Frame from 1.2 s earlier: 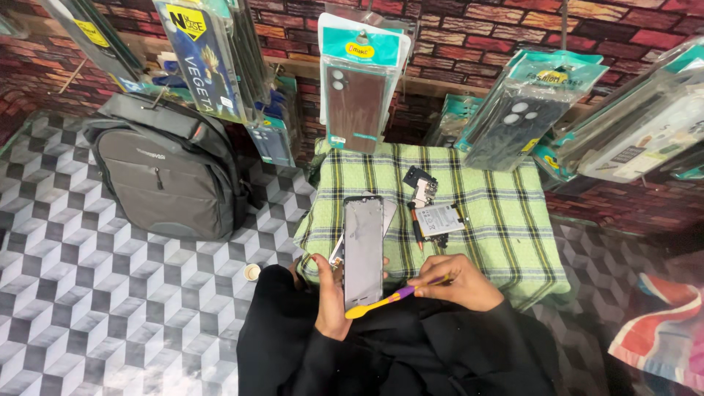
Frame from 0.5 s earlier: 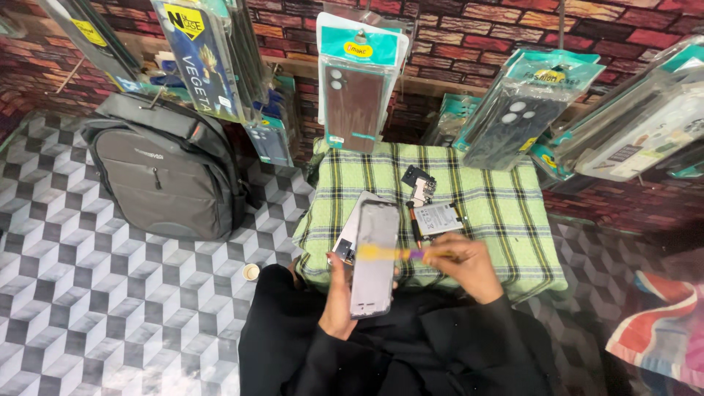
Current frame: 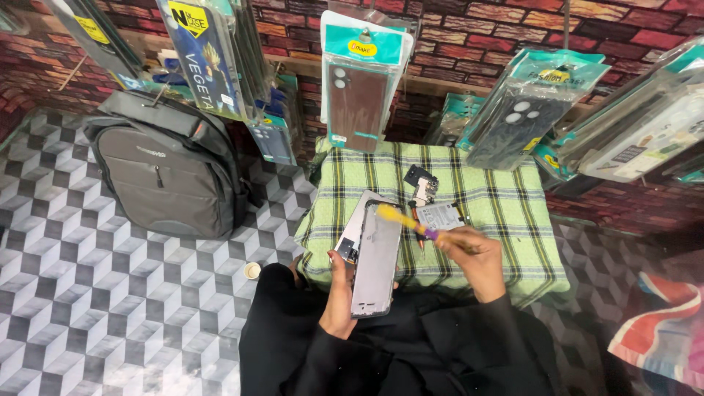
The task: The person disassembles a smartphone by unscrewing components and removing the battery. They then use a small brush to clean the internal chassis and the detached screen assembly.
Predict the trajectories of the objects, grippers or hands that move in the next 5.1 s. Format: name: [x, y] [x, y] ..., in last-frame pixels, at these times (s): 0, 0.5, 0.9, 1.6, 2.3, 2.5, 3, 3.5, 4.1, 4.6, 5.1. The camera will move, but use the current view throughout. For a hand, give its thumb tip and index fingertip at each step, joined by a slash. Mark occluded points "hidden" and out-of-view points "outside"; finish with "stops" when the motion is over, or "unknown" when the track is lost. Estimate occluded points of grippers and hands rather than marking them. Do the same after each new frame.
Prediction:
gray smartphone chassis: [376, 260] [375, 258] [374, 257] [366, 253] [359, 252] [366, 254] [372, 256] [367, 259] [345, 261] [358, 262] [344, 258]
yellow and purple toothbrush: [425, 230] [428, 232] [432, 226] [415, 289] [428, 265] [424, 278] [440, 220] [439, 214] [388, 294] [390, 283] [388, 291]
left hand: [329, 253]/[386, 257] [329, 253]/[385, 256] [328, 250]/[385, 252] [323, 250]/[373, 247] [321, 248]/[371, 245] [325, 250]/[369, 245] [364, 255]/[385, 263] [375, 266]/[371, 250] [325, 251]/[358, 233] [334, 253]/[373, 229] [318, 250]/[356, 224]
right hand: [440, 248]/[438, 237] [444, 250]/[443, 239] [446, 245]/[445, 235] [436, 284]/[431, 273] [451, 265]/[445, 255] [449, 272]/[443, 261] [460, 233]/[463, 223] [456, 234]/[450, 231] [408, 287]/[402, 280] [413, 278]/[407, 266] [411, 286]/[405, 275]

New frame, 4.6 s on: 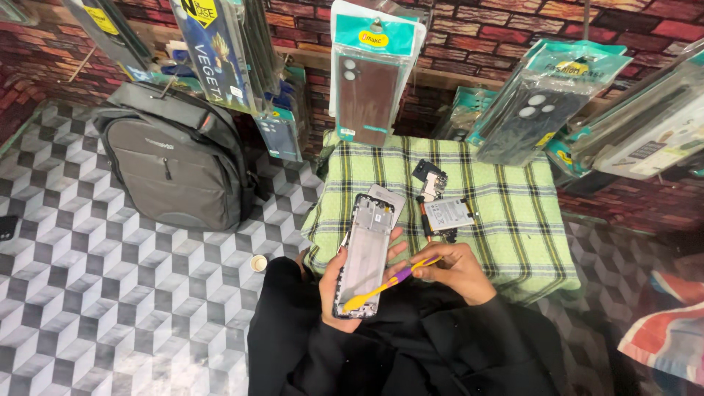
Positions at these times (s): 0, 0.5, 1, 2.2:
gray smartphone chassis: [365, 256] [351, 253] [344, 254] [343, 254]
yellow and purple toothbrush: [396, 278] [395, 287] [399, 283] [414, 285]
left hand: [341, 247]/[381, 223] [325, 245]/[364, 219] [318, 245]/[349, 218] [316, 245]/[350, 218]
right hand: [419, 274]/[414, 261] [418, 281]/[412, 270] [421, 282]/[413, 272] [436, 282]/[431, 275]

